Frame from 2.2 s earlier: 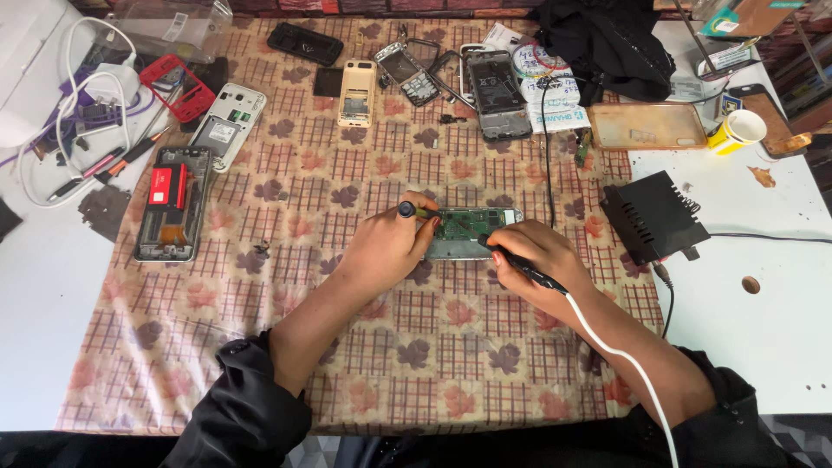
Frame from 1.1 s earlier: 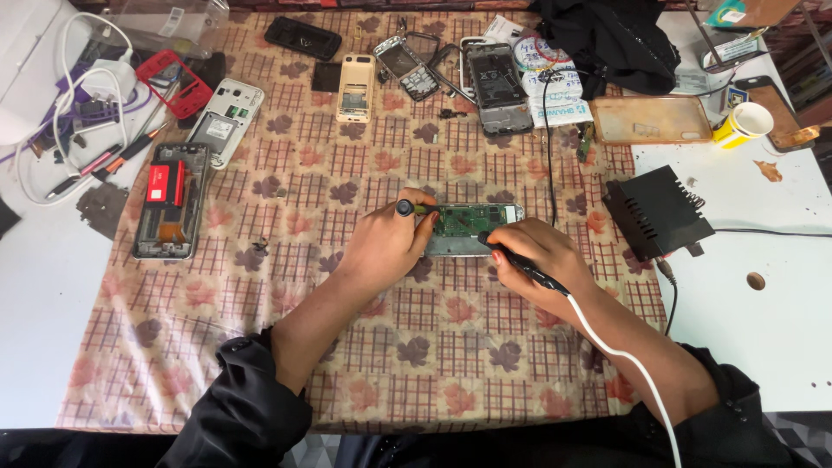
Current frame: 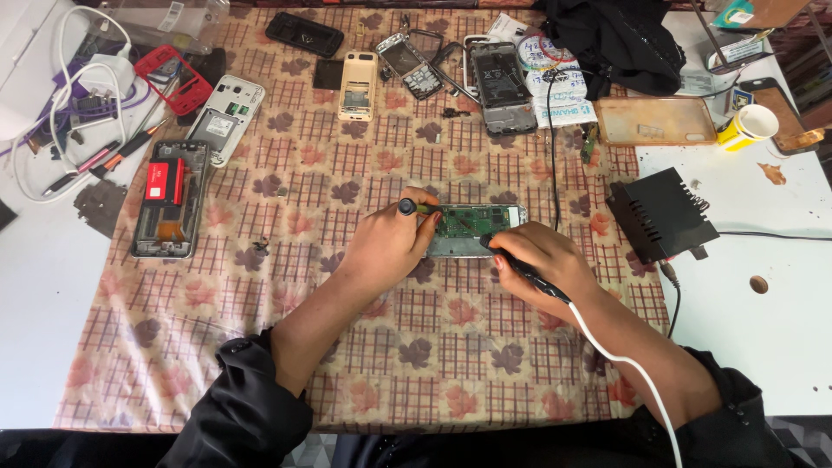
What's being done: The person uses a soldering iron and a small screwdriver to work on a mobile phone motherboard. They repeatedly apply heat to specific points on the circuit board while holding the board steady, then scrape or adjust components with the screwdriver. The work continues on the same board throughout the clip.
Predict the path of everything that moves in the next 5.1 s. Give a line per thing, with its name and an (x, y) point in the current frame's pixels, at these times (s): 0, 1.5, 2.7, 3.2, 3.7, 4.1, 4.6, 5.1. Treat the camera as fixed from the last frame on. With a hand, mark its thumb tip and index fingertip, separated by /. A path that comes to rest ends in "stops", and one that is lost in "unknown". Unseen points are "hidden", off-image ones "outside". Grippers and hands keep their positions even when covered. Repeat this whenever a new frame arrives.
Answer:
black soldering iron with white cord: (525, 269) (516, 276) (525, 268) (527, 264) (560, 216) (563, 211) (555, 229) (553, 233)
right hand: (497, 259)/(497, 244) (495, 264)/(491, 249) (496, 260)/(497, 242) (490, 251)/(494, 239) (525, 205)/(514, 204) (532, 200)/(518, 202) (515, 220)/(508, 212) (513, 221)/(506, 213)

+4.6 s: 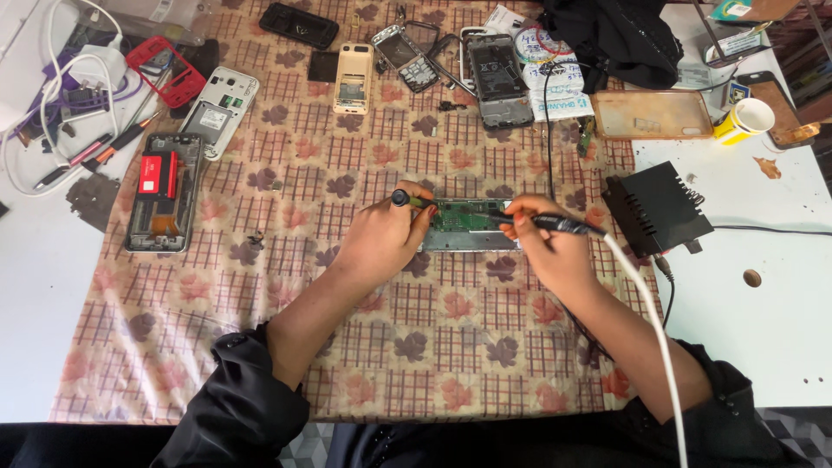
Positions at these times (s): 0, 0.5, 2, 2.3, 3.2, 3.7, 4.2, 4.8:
black soldering iron with white cord: (551, 222) (550, 226) (523, 258) (525, 255) (526, 252) (546, 228) (547, 232) (540, 238)
right hand: (511, 213)/(504, 205) (509, 214)/(502, 206) (491, 245)/(495, 230) (493, 245)/(495, 227) (495, 241)/(498, 227) (510, 220)/(508, 212) (509, 224)/(509, 219) (507, 231)/(506, 224)

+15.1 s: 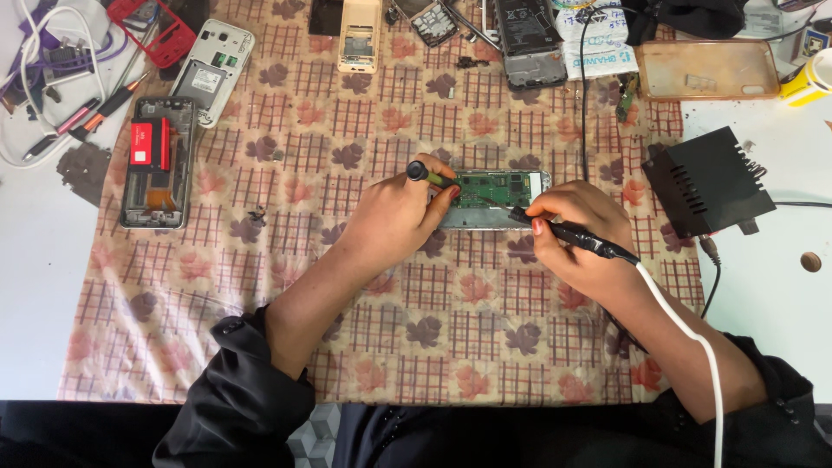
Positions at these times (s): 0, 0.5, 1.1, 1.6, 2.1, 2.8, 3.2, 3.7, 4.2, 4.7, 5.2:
black soldering iron with white cord: (573, 234) (570, 238) (577, 231) (600, 190) (599, 170) (598, 171) (598, 171) (600, 171) (601, 169) (590, 209) (593, 190)
right hand: (536, 221)/(539, 210) (531, 225)/(533, 211) (538, 216)/(540, 207) (556, 189)/(549, 188) (576, 168)/(562, 171) (579, 169)/(563, 175) (576, 169)/(561, 175) (579, 167)/(565, 173) (578, 165)/(565, 171) (547, 202)/(543, 197) (558, 184)/(549, 186)

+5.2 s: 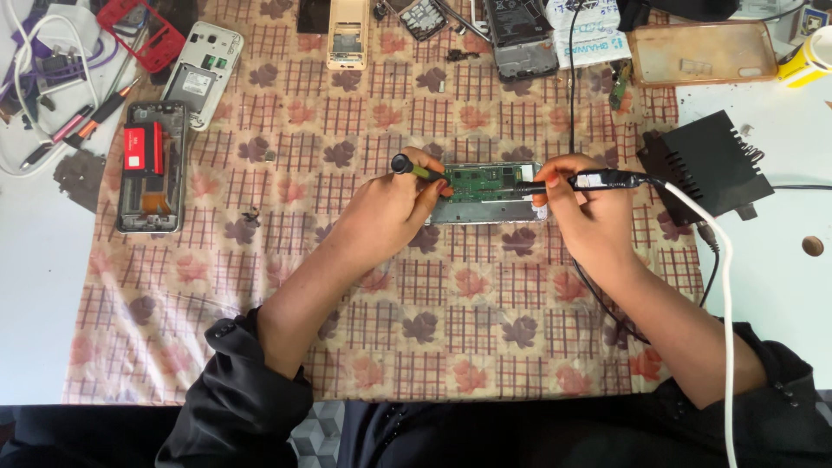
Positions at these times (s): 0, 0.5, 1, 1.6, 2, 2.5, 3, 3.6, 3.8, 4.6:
black soldering iron with white cord: (584, 181) (592, 168) (581, 180) (536, 255) (522, 262) (530, 260) (537, 251) stops
right hand: (548, 175)/(540, 178) (562, 159)/(546, 166) (544, 172)/(534, 175) (495, 234)/(502, 225) (499, 241)/(503, 229) (504, 243)/(507, 230) (507, 238)/(509, 226) (510, 241)/(510, 227) (510, 238)/(509, 227) (507, 235)/(507, 219)

